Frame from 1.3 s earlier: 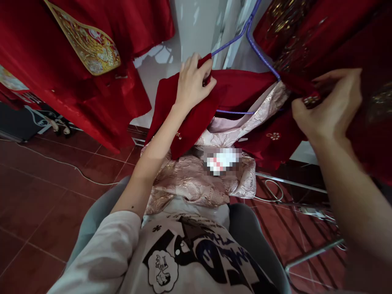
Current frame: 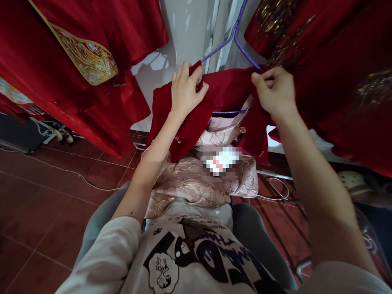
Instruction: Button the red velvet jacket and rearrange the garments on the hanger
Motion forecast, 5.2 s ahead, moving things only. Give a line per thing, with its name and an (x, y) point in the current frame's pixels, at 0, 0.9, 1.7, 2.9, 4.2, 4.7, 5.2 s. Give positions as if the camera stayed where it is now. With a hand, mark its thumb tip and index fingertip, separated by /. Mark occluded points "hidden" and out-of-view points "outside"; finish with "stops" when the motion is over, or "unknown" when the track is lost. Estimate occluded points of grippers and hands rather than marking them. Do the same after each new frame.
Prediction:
purple clothes hanger: (233, 59) (230, 44) stops
left hand: (208, 85)/(208, 87) (211, 111)/(212, 103) (208, 117)/(213, 108) (210, 115)/(212, 110) (214, 121)/(212, 109) (211, 116)/(217, 128) (216, 123)/(206, 132)
right hand: (249, 79)/(253, 85) (214, 115)/(216, 108) (215, 114)/(214, 103) (214, 113)/(215, 99) (213, 112)/(218, 106) (231, 131)/(234, 122) (220, 136)/(228, 127)

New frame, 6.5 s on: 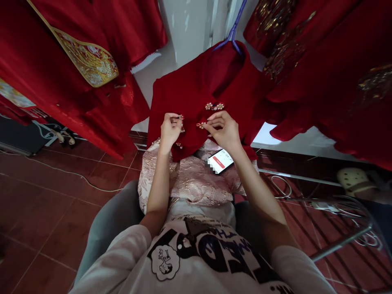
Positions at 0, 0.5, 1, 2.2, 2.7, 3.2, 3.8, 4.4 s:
left hand: (179, 120)/(177, 117) (178, 119)/(180, 117) (182, 122)/(185, 120) (182, 131)/(181, 122) (180, 152)/(182, 142) (186, 149)/(184, 145) (187, 149)/(186, 146) (185, 153)/(186, 149)
right hand: (202, 125)/(210, 120) (193, 124)/(198, 119) (191, 123)/(193, 120) (200, 129)/(199, 129) (206, 148)/(212, 143) (207, 145)/(212, 144) (207, 150)/(209, 143) (196, 153)/(200, 151)

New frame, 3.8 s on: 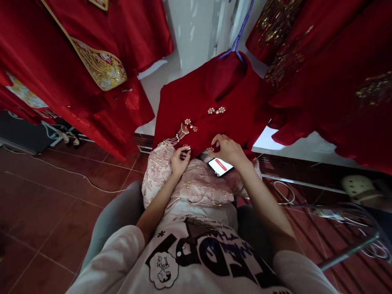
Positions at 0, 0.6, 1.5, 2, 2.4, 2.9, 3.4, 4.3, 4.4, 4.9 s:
right hand: (210, 152)/(212, 146) (199, 155)/(202, 153) (194, 152)/(194, 151) (194, 151)/(194, 150) (194, 150)/(193, 150) (193, 149)/(192, 149) (195, 150)/(192, 149) (198, 151)/(197, 150) stops

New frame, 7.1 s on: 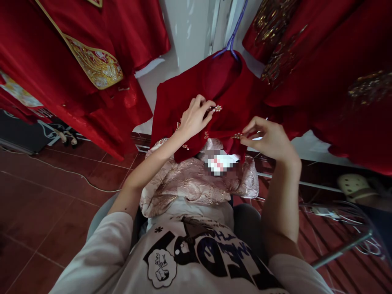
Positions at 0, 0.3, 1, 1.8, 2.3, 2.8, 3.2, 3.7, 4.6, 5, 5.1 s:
red velvet jacket: (207, 102) (213, 91) (216, 87) (215, 88) (219, 84) (218, 99) (172, 138) stops
pink brocade dress: (196, 176) (196, 176) (196, 176) (196, 176) (196, 176) (199, 158) (197, 158) (198, 159) (202, 165) stops
purple clothes hanger: (227, 52) (227, 52) (227, 52) (227, 52) (227, 52) (227, 52) (227, 52) (227, 52) (229, 73) (227, 80) (223, 79)
left hand: (215, 111)/(214, 108) (215, 105)/(214, 106) (191, 92)/(197, 90) (197, 112)/(188, 109) (181, 97)/(171, 84) (153, 85)/(163, 102) (166, 89)/(161, 92) (168, 85)/(166, 91) (216, 121)/(213, 124) (209, 127)/(206, 132) (205, 128)/(202, 134)
right hand: (239, 139)/(246, 136) (262, 134)/(269, 129) (278, 125)/(288, 121) (206, 111)/(228, 102) (237, 94)/(240, 92) (268, 97)/(272, 106) (265, 97)/(265, 92) (278, 105)/(272, 94) (272, 123)/(271, 108) (283, 117)/(288, 103) (286, 116)/(294, 103)

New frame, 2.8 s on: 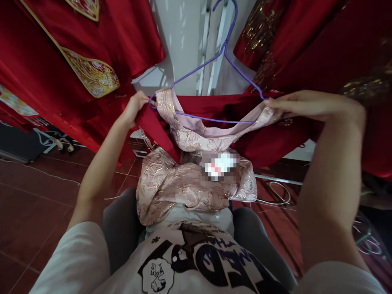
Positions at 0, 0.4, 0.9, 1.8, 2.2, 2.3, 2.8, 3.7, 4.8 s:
red velvet jacket: (211, 109) (168, 147) stops
pink brocade dress: (196, 165) (195, 164) (196, 165) (200, 171) (199, 171) (198, 171) (198, 173) (204, 171) (195, 172)
left hand: (149, 94)/(160, 109) (163, 96)/(157, 99) (164, 93)/(163, 99) (212, 126)/(210, 130) (205, 132)/(203, 138) (201, 133)/(199, 139) (201, 133)/(198, 140) (214, 133)/(210, 139) (200, 137)/(199, 138)
right hand: (261, 103)/(265, 112) (258, 103)/(258, 98) (271, 111)/(265, 100) (266, 128)/(264, 114) (277, 122)/(280, 109) (279, 121)/(286, 108) (304, 120)/(304, 106) (340, 71)/(310, 45) (253, 83)/(243, 87)

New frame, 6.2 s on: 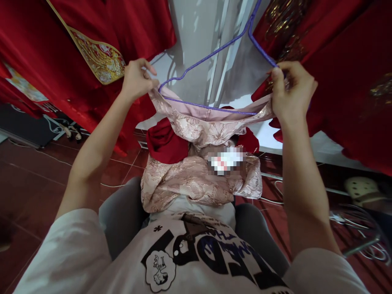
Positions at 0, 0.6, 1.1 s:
left hand: (162, 81)/(157, 73) (187, 69)/(188, 64) unknown

